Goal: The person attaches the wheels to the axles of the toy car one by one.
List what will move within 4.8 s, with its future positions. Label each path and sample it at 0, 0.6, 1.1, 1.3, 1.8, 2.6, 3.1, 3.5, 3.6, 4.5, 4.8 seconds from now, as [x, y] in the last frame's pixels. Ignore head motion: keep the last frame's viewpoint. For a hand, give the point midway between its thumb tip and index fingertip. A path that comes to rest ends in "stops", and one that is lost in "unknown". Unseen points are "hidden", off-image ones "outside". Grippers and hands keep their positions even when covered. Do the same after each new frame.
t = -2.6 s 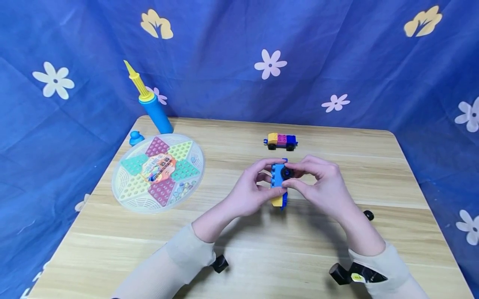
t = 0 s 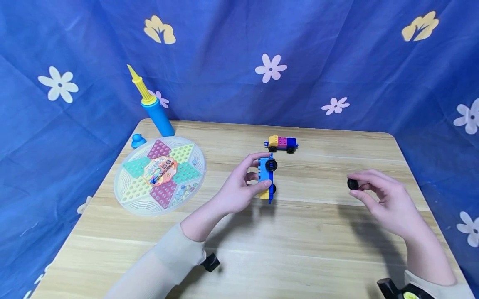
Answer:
light blue and yellow block car: [266, 178] [271, 178] [276, 177] [276, 177] [276, 177] [273, 178] [274, 171] [274, 173] [274, 174] [280, 174] [282, 172]
black toy wheel: [352, 184] [311, 183] [291, 187] [287, 189] [284, 191] [280, 192] [275, 189] [268, 192] [267, 193] hidden hidden
black toy wheel: [271, 164] [277, 165] [281, 163] [282, 162] [281, 163] [280, 164] [284, 166] [290, 177] [291, 178] hidden hidden
left hand: [259, 169] [264, 169] [268, 167] [269, 166] [268, 166] [265, 166] [265, 161] [268, 172] [268, 174] [264, 176] [262, 174]
right hand: [339, 187] [297, 187] [276, 191] [271, 193] [268, 194] [263, 196] [277, 178] [270, 168] [268, 171] [279, 177] [281, 174]

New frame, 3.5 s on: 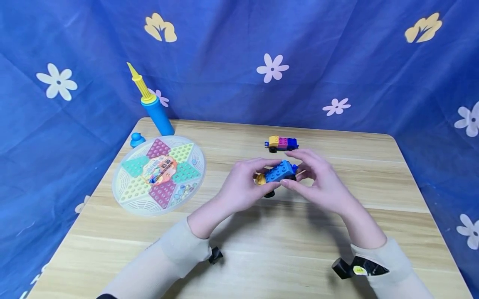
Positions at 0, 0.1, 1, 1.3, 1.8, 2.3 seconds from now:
light blue and yellow block car: [275, 174] [276, 175] [281, 175] [283, 173] [284, 166] [282, 165]
left hand: [270, 173] [270, 175] [266, 177] [263, 175] [263, 165] [262, 163]
right hand: [271, 169] [269, 172] [280, 178] [282, 175] [281, 166] [279, 166]

